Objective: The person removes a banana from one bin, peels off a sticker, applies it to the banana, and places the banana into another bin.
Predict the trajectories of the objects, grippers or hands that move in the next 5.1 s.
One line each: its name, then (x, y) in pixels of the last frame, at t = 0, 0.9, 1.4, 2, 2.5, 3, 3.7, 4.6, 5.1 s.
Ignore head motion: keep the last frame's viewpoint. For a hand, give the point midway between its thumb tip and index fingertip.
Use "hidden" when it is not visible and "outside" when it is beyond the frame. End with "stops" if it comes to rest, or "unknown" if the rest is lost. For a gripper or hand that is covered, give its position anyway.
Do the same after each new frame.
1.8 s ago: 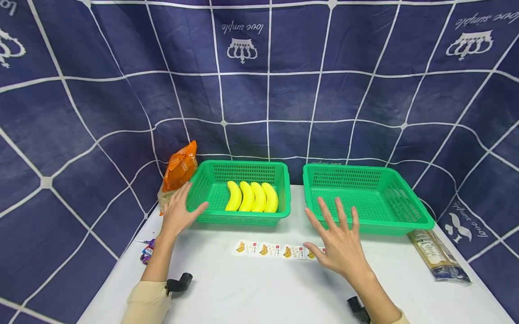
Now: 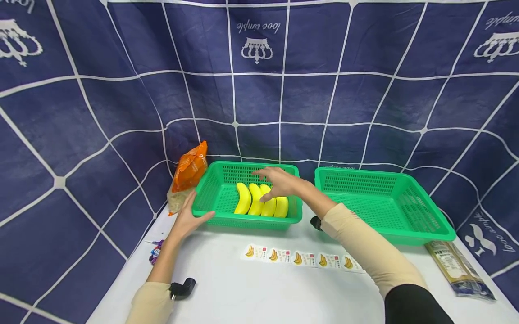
yellow banana: (244, 199) (244, 199) (244, 199) (244, 199) (244, 200) (243, 200) (246, 194) (270, 188) (297, 194)
right hand: (252, 189) (238, 178) (240, 182) (240, 194) (237, 201) (237, 200) (239, 191) (263, 182) (290, 190)

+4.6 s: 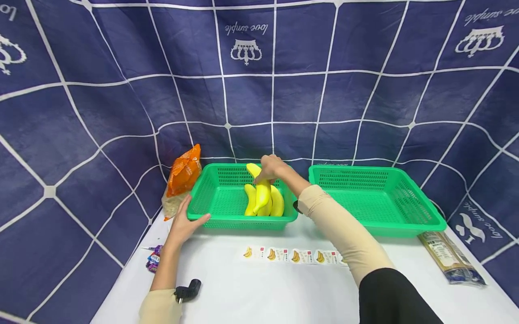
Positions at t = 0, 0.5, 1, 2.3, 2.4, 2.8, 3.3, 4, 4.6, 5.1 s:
yellow banana: (263, 188) (289, 193) (308, 222) (324, 297) stops
right hand: (256, 182) (283, 189) (302, 219) (314, 291) stops

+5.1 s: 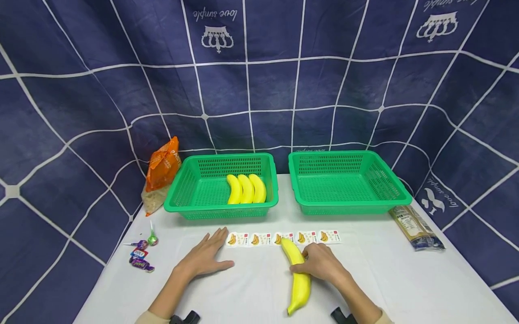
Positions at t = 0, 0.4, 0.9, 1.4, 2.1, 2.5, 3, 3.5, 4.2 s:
right hand: (295, 271) (295, 271) (276, 246) (236, 238) (230, 244) (230, 245) (231, 245) (230, 240) (232, 236)

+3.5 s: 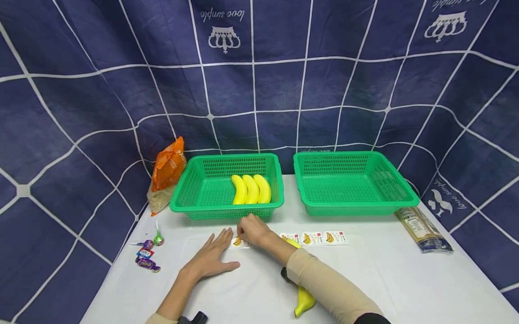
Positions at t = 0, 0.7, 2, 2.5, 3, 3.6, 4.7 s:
white sticker with banana picture: (241, 241) (242, 239) (258, 231) (272, 230) (284, 228) (306, 239) (305, 263)
right hand: (236, 241) (238, 236) (255, 228) (271, 227) (287, 226) (309, 238) (308, 261)

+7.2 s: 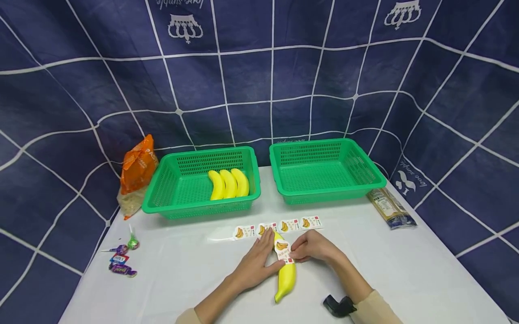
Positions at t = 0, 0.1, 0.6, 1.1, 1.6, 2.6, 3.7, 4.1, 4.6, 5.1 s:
right hand: (288, 258) (290, 261) (287, 248) (284, 248) (283, 249) (284, 249) (284, 248) (284, 248) (280, 252) (281, 258)

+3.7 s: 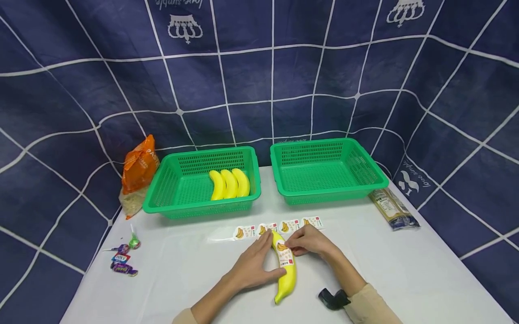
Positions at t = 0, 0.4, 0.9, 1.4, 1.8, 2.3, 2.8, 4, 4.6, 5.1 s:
yellow banana: (287, 265) (287, 265) (287, 265) (288, 266) (288, 266) (288, 266) (287, 266) (291, 267) (331, 231) (352, 175)
white sticker with banana picture: (284, 254) (284, 254) (285, 253) (285, 253) (284, 253) (285, 253) (285, 253) (287, 253) (324, 219) (345, 166)
left hand: (276, 254) (277, 256) (277, 255) (278, 256) (278, 255) (276, 220) (287, 180) stops
right hand: (284, 249) (284, 248) (280, 253) (281, 258) (280, 259) (280, 261) (281, 261) (283, 263) (324, 228) (347, 172)

